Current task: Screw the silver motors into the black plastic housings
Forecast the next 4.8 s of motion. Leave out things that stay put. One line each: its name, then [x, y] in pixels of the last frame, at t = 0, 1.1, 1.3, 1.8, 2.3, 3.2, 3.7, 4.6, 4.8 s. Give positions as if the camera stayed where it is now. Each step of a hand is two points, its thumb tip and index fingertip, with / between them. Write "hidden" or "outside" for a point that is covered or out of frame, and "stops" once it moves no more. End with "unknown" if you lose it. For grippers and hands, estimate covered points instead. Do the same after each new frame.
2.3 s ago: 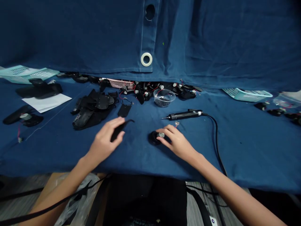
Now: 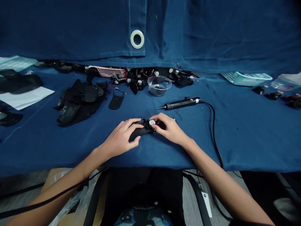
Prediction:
left hand: [137, 136]/[143, 127] [139, 134]/[146, 127] [139, 134]/[147, 127] [139, 134]/[147, 128] [135, 132]/[147, 128] stops
right hand: [153, 125]/[150, 121] [153, 126]/[150, 121] [153, 126]/[150, 121] [150, 136]/[146, 119] [151, 128]/[148, 118] [150, 131]/[146, 118] [149, 135]/[144, 119] [150, 127]/[149, 122] [149, 134]/[147, 115]

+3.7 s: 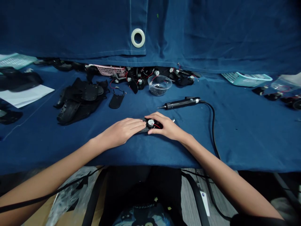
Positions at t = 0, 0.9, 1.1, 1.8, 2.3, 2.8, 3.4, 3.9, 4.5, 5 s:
right hand: [149, 134]/[144, 118] [150, 127]/[149, 121] [148, 134]/[147, 115] [150, 127]/[147, 119] [150, 127]/[149, 122] [151, 127]/[149, 121] [158, 132]/[154, 128] [153, 133]/[150, 130] [154, 123]/[152, 117] [149, 126]/[148, 121]

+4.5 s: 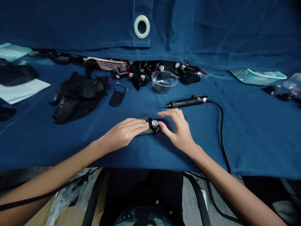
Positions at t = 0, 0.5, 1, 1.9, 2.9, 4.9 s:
black oblong plastic housing: [145, 128] [145, 129] [145, 129] [145, 129] [145, 126] [157, 130]
silver motor with black mount and wires: [155, 124] [155, 123] [155, 124] [155, 124] [154, 124] [146, 128]
left hand: [138, 132]/[149, 129] [138, 132]/[149, 129] [137, 132]/[149, 129] [136, 132]/[150, 129] [138, 135]/[151, 131] [153, 125]/[141, 118]
right hand: [159, 125]/[157, 118] [153, 127]/[152, 123] [153, 127]/[153, 123] [152, 136]/[150, 119] [154, 128]/[152, 124] [185, 99]/[207, 99]

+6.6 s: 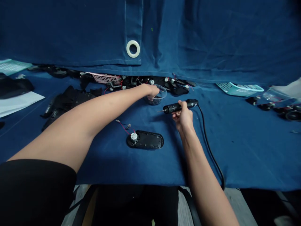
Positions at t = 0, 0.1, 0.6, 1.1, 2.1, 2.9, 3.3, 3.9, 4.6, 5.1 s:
black corded electric screwdriver: [180, 106] [180, 107] [181, 107] [174, 108] [169, 107] stops
left hand: [153, 101]/[152, 100] [153, 100]/[152, 100] [155, 90]/[156, 91] [144, 113]/[143, 113] [143, 117]/[145, 114] [142, 118]/[146, 113] [142, 117]/[148, 114] [142, 119]/[149, 113] [143, 118]/[144, 114] [142, 116]/[143, 115]
right hand: [179, 101]/[177, 107] [180, 101]/[178, 107] [180, 101]/[178, 108] [175, 102]/[175, 110] [169, 103]/[171, 110] [168, 103]/[169, 110] stops

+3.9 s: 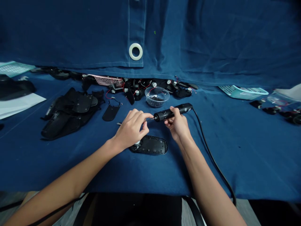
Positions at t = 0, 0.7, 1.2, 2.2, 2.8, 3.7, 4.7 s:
black oblong plastic housing: [149, 145] [149, 145] [149, 145] [149, 145] [149, 145] [149, 145] [155, 136]
silver motor with black mount and wires: [137, 144] [137, 144] [137, 144] [137, 144] [137, 144] [137, 144] [144, 135]
black corded electric screwdriver: [172, 112] [172, 113] [172, 113] [171, 113] [171, 113] [176, 114] [200, 86]
tiny dark screw: [146, 121] [148, 120] [149, 118] [147, 117] [147, 117] [154, 118] [157, 121]
left hand: [145, 123]/[152, 117] [146, 122]/[147, 118] [145, 120]/[146, 119] [143, 119]/[145, 118] [143, 119]/[145, 119] [141, 135]/[148, 120] [150, 146]/[153, 129]
right hand: [171, 107]/[170, 114] [172, 106]/[170, 113] [172, 106]/[171, 113] [171, 107]/[169, 114] [172, 107]/[169, 114] [178, 106]/[175, 111] [180, 93]/[186, 91]

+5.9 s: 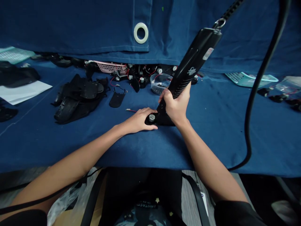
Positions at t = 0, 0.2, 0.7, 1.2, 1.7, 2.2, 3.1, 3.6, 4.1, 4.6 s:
black corded electric screwdriver: [188, 69] [188, 69] [186, 70] [178, 72] [174, 72] [171, 73] [170, 76] [172, 75] [174, 76] [176, 76]
right hand: [164, 88]/[173, 79] [164, 89]/[173, 80] [161, 92]/[171, 80] [161, 89]/[168, 78] [155, 89]/[163, 81] [153, 89]/[161, 79] [154, 87]/[159, 90] [155, 86]/[160, 90] [157, 86]/[161, 91] [160, 86]/[163, 89]

